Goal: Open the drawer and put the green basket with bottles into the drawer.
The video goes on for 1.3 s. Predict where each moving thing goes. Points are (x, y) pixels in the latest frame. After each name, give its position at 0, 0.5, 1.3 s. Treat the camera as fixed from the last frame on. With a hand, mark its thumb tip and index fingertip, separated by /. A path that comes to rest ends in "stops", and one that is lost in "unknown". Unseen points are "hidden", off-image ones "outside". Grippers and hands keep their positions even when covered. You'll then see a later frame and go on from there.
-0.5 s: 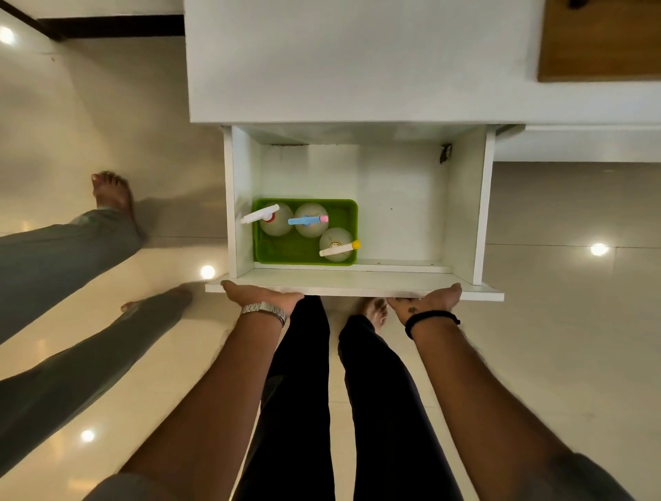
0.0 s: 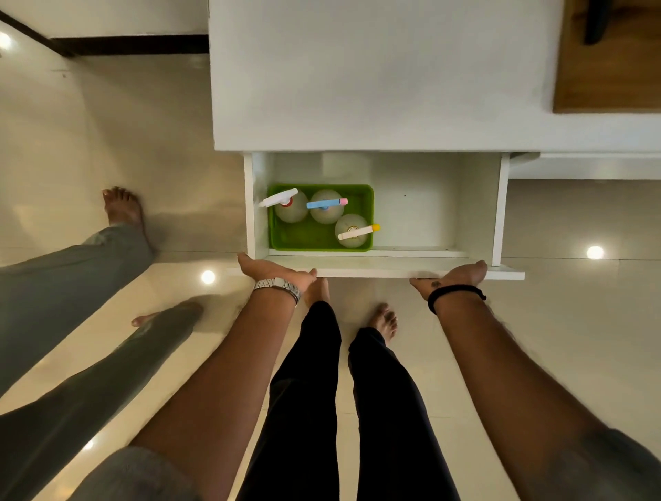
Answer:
white drawer: (378, 268) (375, 205) (362, 154)
left hand: (249, 246)/(280, 254) (238, 181)/(275, 200) (228, 136)/(291, 153)
right hand: (476, 259)/(450, 274) (488, 192)/(457, 215) (477, 136)/(442, 159)

